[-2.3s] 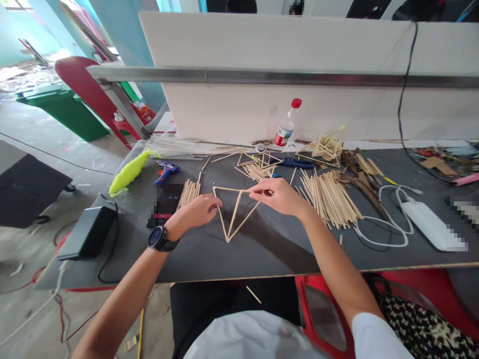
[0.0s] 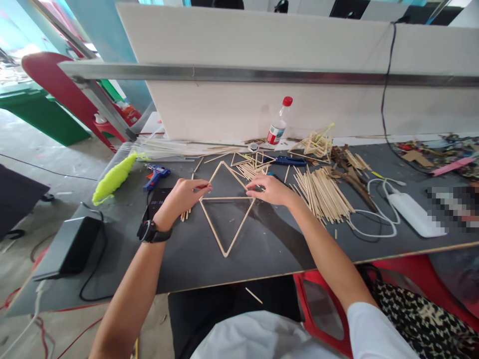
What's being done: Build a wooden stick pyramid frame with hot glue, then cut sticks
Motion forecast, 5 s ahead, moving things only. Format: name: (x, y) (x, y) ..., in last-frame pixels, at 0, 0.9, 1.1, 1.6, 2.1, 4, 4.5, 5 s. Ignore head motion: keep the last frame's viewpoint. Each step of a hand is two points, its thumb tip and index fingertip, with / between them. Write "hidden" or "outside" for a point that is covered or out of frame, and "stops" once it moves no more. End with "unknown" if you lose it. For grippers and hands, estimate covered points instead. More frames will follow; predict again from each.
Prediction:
triangular wooden stick frame: (226, 202) (227, 206) (228, 206) (230, 205) (236, 214) (224, 260) (221, 253) (214, 243)
left hand: (211, 187)/(211, 189) (216, 190)/(215, 190) (215, 191)/(216, 190) (212, 191)/(212, 189) (212, 215)/(210, 216) unknown
right hand: (247, 193)/(245, 190) (251, 208)/(248, 199) (252, 208)/(248, 199) (256, 205)/(268, 211) (250, 194)/(248, 203) (196, 254)/(207, 250) (195, 238)/(200, 238) (212, 227)/(215, 226)

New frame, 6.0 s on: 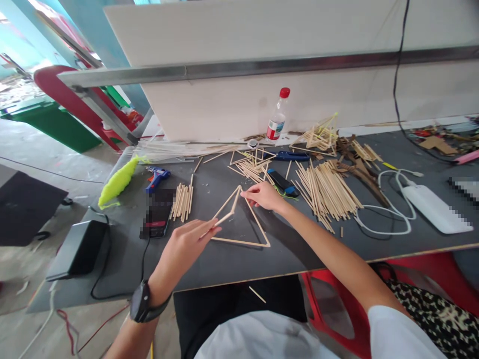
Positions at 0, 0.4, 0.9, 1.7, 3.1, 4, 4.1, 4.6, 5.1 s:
triangular wooden stick frame: (238, 219) (242, 224) (239, 222) (228, 214) (225, 210) (227, 203) stops
left hand: (217, 231)/(219, 225) (224, 235)/(229, 232) (221, 232)/(226, 230) (209, 208)/(211, 207) (205, 198)/(207, 196) (209, 189)/(212, 187) stops
right hand: (239, 194)/(245, 201) (240, 197)/(246, 200) (244, 196)/(240, 194) (233, 210)/(230, 197) (240, 206)/(237, 196) (309, 194)/(308, 195) (308, 197)/(308, 199) (312, 196)/(311, 198) (306, 202)/(308, 207)

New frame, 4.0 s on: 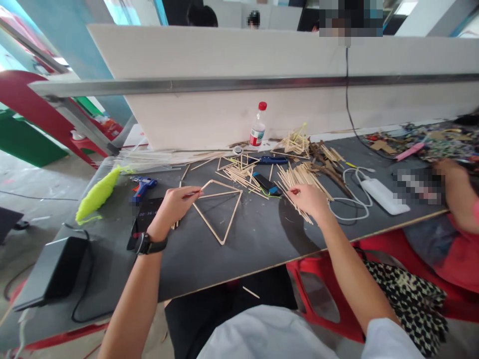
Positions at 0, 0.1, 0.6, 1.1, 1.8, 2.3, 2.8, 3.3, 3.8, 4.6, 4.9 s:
triangular wooden stick frame: (218, 205) (218, 205) (218, 204) (216, 203) (216, 204) (210, 201) stops
single wooden stick: hidden hidden hidden hidden hidden (244, 207) (224, 211) (221, 211) (217, 215) (213, 221) (212, 219)
right hand: (290, 191)/(289, 193) (289, 194)/(289, 196) (293, 193)/(292, 196) (288, 200)/(290, 204) (299, 185)/(297, 188) (238, 215)/(237, 218) (220, 219)/(220, 227) (217, 219)/(217, 225) (214, 224)/(214, 229) (209, 230)/(211, 234) (209, 228)/(211, 232)

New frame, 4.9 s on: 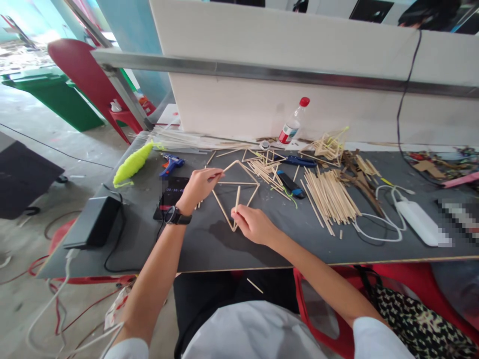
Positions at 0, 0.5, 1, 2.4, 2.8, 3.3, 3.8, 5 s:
single wooden stick: (237, 207) (236, 200) stops
left hand: (223, 175)/(225, 174) (228, 175)/(230, 172) (234, 173)/(237, 169) (236, 168)/(238, 167) (238, 169)/(238, 168) (241, 173)/(238, 168) stops
right hand: (234, 215)/(234, 220) (232, 192)/(231, 199) (235, 188)/(227, 193) (234, 187)/(228, 194) (234, 188)/(228, 194) (234, 188)/(229, 194) (246, 183)/(247, 194) (276, 172)/(273, 175)

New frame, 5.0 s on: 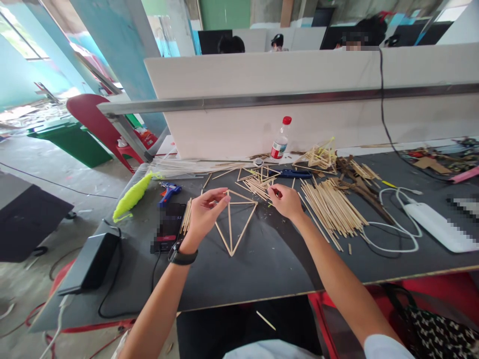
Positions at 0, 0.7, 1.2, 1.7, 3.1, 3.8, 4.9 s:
right hand: (269, 189)/(267, 192) (248, 206)/(244, 197) (246, 199)/(241, 197) (245, 199)/(242, 198) (246, 199)/(242, 197) (231, 220)/(241, 200) (237, 225)/(225, 222)

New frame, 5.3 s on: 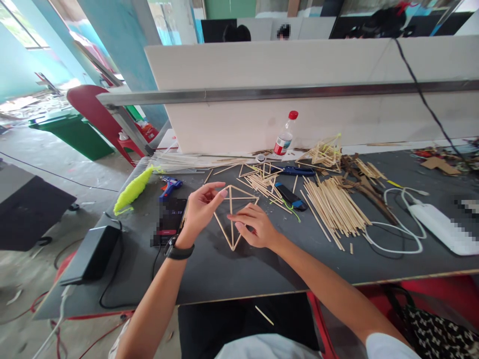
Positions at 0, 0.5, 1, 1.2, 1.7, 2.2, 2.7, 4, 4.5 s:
blue hot glue gun: (170, 185) (170, 185) (169, 184) (169, 185) (165, 182) (198, 145) (199, 145) (202, 159) (213, 165)
left hand: (226, 191)/(225, 184) (166, 188)/(158, 186) (170, 192)/(166, 190) (169, 193)/(165, 192) (171, 187)/(168, 187) (175, 155)/(191, 161) (187, 152)/(192, 166) (193, 143)/(204, 175) (208, 152)/(216, 175)

